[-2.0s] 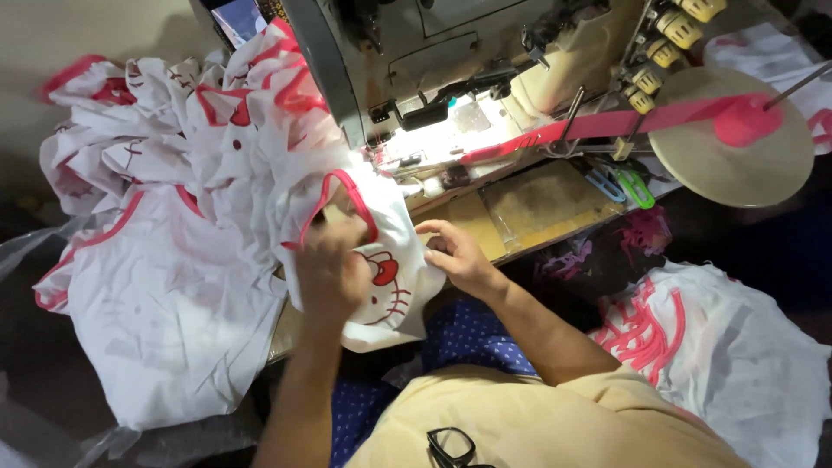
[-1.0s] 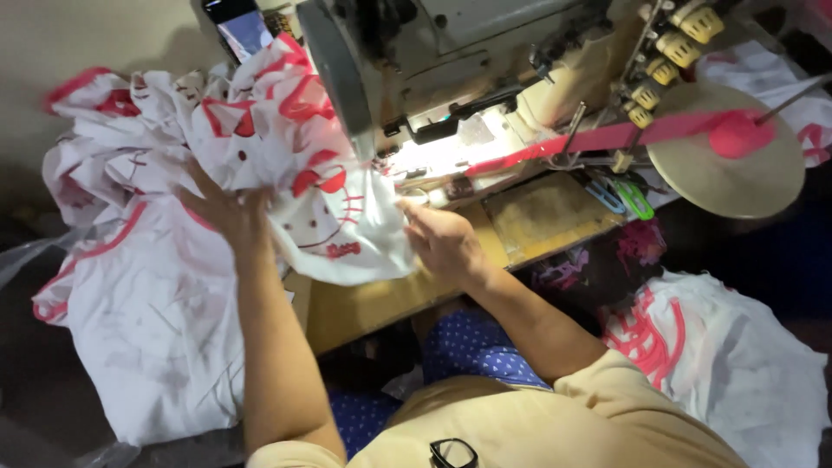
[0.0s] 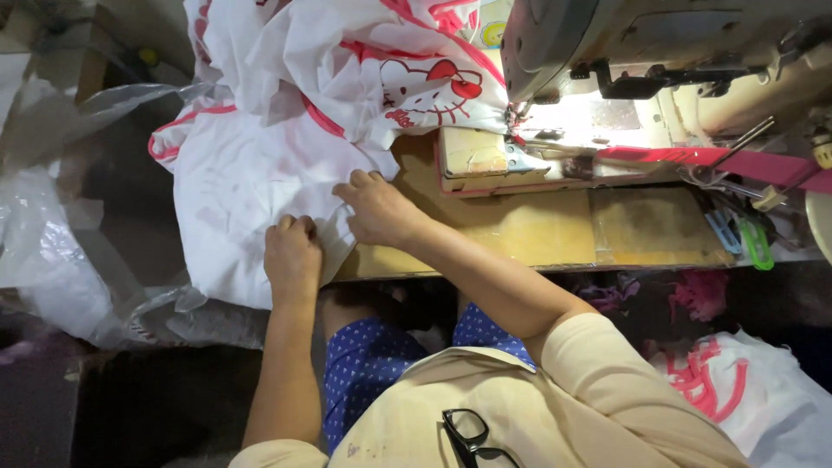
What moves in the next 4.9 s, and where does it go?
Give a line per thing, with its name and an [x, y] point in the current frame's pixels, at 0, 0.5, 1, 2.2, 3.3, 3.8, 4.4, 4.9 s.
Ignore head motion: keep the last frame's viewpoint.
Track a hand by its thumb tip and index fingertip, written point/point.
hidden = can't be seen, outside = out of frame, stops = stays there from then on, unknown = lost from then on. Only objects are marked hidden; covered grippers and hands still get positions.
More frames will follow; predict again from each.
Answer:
white Hello Kitty shirt with pink trim: [254, 202] [325, 213] [507, 233] [515, 210] [480, 97] [447, 93] [505, 63] [505, 63]
white Hello Kitty shirt with pink trim: hidden hidden [268, 204] [268, 204] [268, 204] [270, 192] [325, 204] [488, 233]
left hand: [309, 241]/[311, 240] [265, 158]/[266, 174] [500, 177]/[503, 144] [430, 129]/[435, 98] [387, 131]/[372, 78] [341, 249]/[337, 243] [384, 196]/[379, 184] [500, 181]/[499, 149]
right hand: [350, 215]/[337, 189] [411, 216]/[401, 201] [536, 234]/[538, 244] [508, 218]/[507, 220] [484, 175]/[486, 153] [374, 169]/[368, 170] [439, 223]/[434, 196] [537, 231]/[530, 235]

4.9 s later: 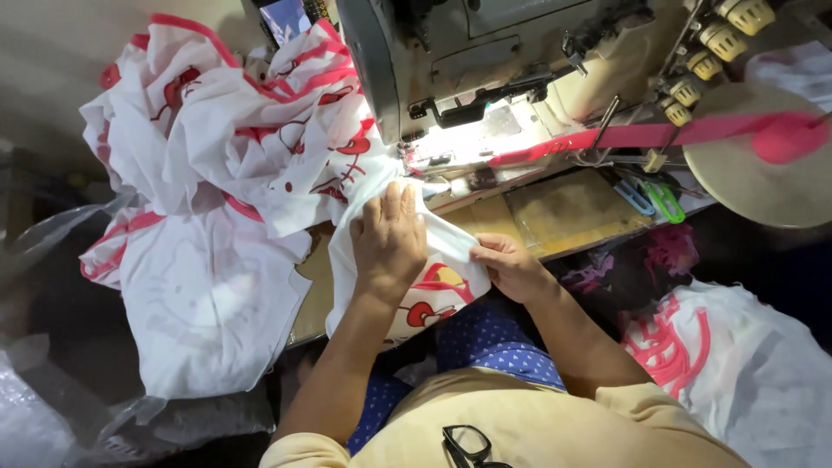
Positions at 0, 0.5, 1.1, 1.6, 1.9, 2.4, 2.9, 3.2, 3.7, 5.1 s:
white Hello Kitty shirt with pink trim: [416, 266] [420, 251] [391, 272] [405, 258] [399, 263] [369, 203] [308, 198] [303, 190] [320, 168] [320, 168]
white Hello Kitty shirt with pink trim: [208, 299] [208, 299] [208, 299] [208, 299] [208, 299] [208, 299] [208, 299] [204, 294] [205, 309] [387, 278]
left hand: [417, 215]/[407, 187] [402, 231]/[398, 212] [346, 170]/[321, 156] [384, 280]/[377, 231] [374, 282]/[372, 268] [323, 189]/[321, 185] [287, 247]/[266, 223] [280, 324]/[276, 314] [219, 320]/[207, 328] [329, 201]/[332, 199]
right hand: [468, 248]/[463, 254] [462, 234]/[462, 241] [448, 255]/[451, 265] [430, 244]/[442, 239] [437, 244]/[438, 218] [428, 202]/[418, 193] [343, 223]/[336, 206] [310, 233]/[303, 226] [301, 273]/[278, 254] [430, 251]/[429, 254]

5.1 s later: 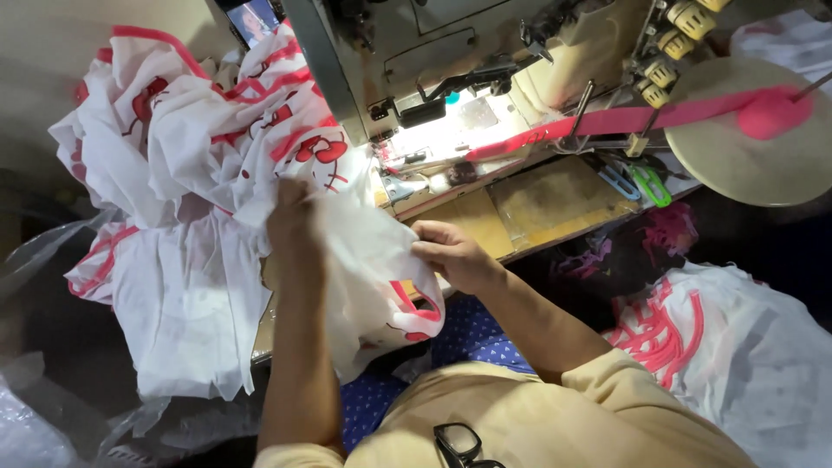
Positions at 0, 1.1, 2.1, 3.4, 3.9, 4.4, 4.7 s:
white Hello Kitty shirt with pink trim: [370, 279] [398, 264] [375, 260] [316, 186] [325, 195] [310, 173] [285, 205]
white Hello Kitty shirt with pink trim: [189, 312] [189, 312] [189, 312] [181, 313] [181, 322] stops
left hand: [308, 206]/[312, 203] [360, 269]/[361, 258] [363, 293]/[344, 260] [259, 321]/[257, 320] [254, 363]/[247, 365] [251, 374]/[247, 370] [198, 380]/[200, 384]
right hand: [412, 250]/[412, 253] [442, 235]/[446, 243] [426, 249]/[423, 225] [278, 234]/[275, 224] [263, 259]/[254, 248] [270, 224]/[259, 202] [269, 301]/[246, 278]

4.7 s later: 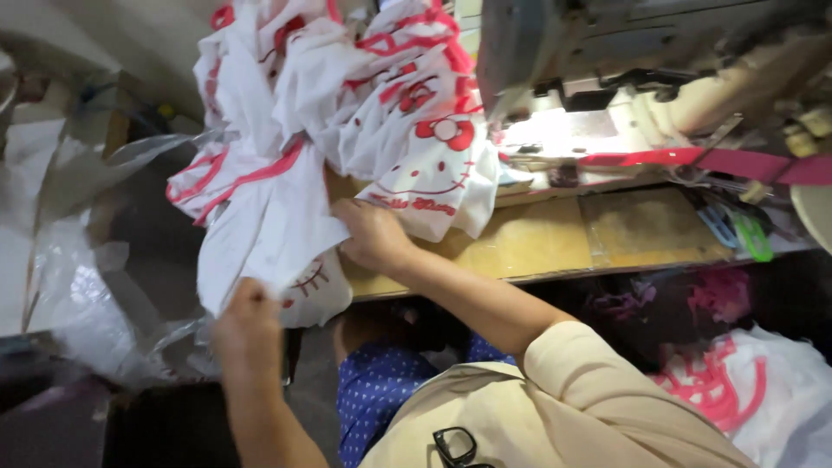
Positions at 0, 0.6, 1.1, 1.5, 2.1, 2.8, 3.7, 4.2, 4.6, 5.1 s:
white Hello Kitty shirt with pink trim: [273, 241] [458, 256] [476, 243] [468, 233] [447, 237] [452, 242] [427, 153] [408, 164] stops
bunch of white shirts joined by pink trim: [306, 85] [306, 85] [306, 85] [306, 85] [306, 85] [306, 85] [306, 85] [289, 58] [294, 66] [235, 141]
left hand: [265, 298]/[267, 302] [485, 190]/[493, 177] [487, 180]/[475, 150] [417, 246]/[426, 215] [410, 130]/[391, 119] [439, 264]/[454, 223] [429, 114]/[430, 116] [319, 74]/[262, 33] [302, 93]/[290, 71] [127, 221]/[125, 218]
right hand: [344, 244]/[330, 216] [499, 241]/[492, 231] [522, 227]/[521, 231] [521, 231]/[519, 233] [503, 237]/[505, 244] [509, 226]/[510, 203] [502, 174]/[493, 160] [496, 243]/[487, 224] [494, 237]/[485, 225] [495, 233]/[487, 223]

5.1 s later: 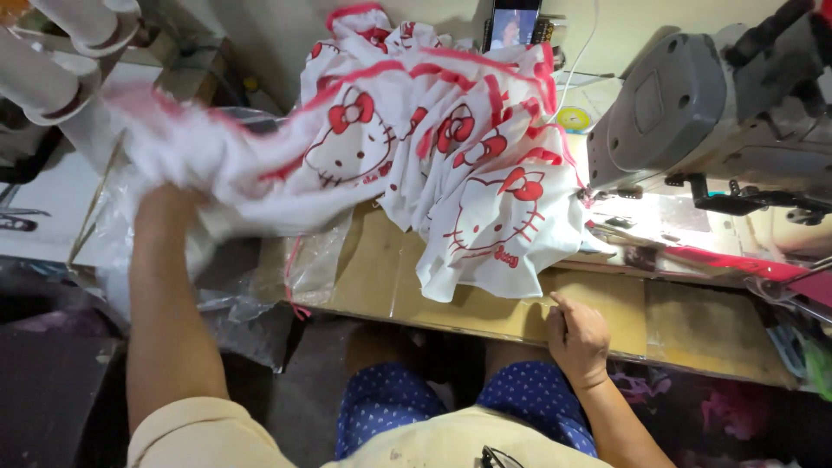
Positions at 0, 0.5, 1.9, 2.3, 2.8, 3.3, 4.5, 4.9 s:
white Hello Kitty shirt with pink trim: [491, 221] [491, 221] [491, 221] [491, 221] [491, 221] [491, 221] [479, 177] [488, 183]
bunch of white shirts joined by pink trim: [312, 143] [376, 116] [356, 156] [296, 137] [305, 190] [251, 178] [316, 206] [316, 206]
left hand: [192, 196]/[190, 193] [395, 112]/[401, 69] [426, 127]/[422, 100] [185, 114]/[184, 99] [245, 230]/[229, 215] [182, 204]/[173, 198] [406, 253]/[414, 220] [456, 210]/[453, 184]
right hand: [558, 310]/[552, 297] [562, 311]/[558, 297] [566, 312]/[561, 304] [565, 313]/[558, 303] [561, 314]/[555, 307] [556, 309]/[549, 302] [423, 231]/[423, 199] [564, 414]/[553, 403]

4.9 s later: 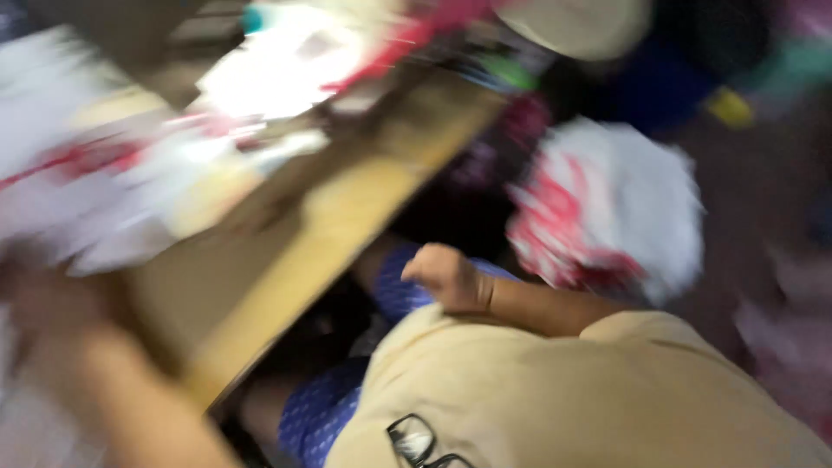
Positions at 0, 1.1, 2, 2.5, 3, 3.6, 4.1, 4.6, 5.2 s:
stack of white shirts with pink trim: [605, 208] [632, 213] [531, 231] [5, 400] [4, 391] [5, 400] stops
white Hello Kitty shirt with pink trim: hidden hidden hidden hidden outside outside outside [147, 334] [272, 286]
left hand: [200, 202]/[167, 183] [271, 193]/[270, 180] [401, 350]/[375, 288] outside [129, 409]/[100, 410] [130, 408]/[130, 406] [130, 408]/[124, 420] [92, 234]/[83, 226] [219, 296]/[204, 290]
right hand: [414, 278]/[401, 279] [635, 220]/[643, 200] [550, 240]/[548, 247] [60, 294]/[20, 247] [150, 259]/[125, 254] [140, 322]/[102, 323] [136, 345]/[88, 317] [254, 256]/[231, 240] [291, 236]/[296, 239]

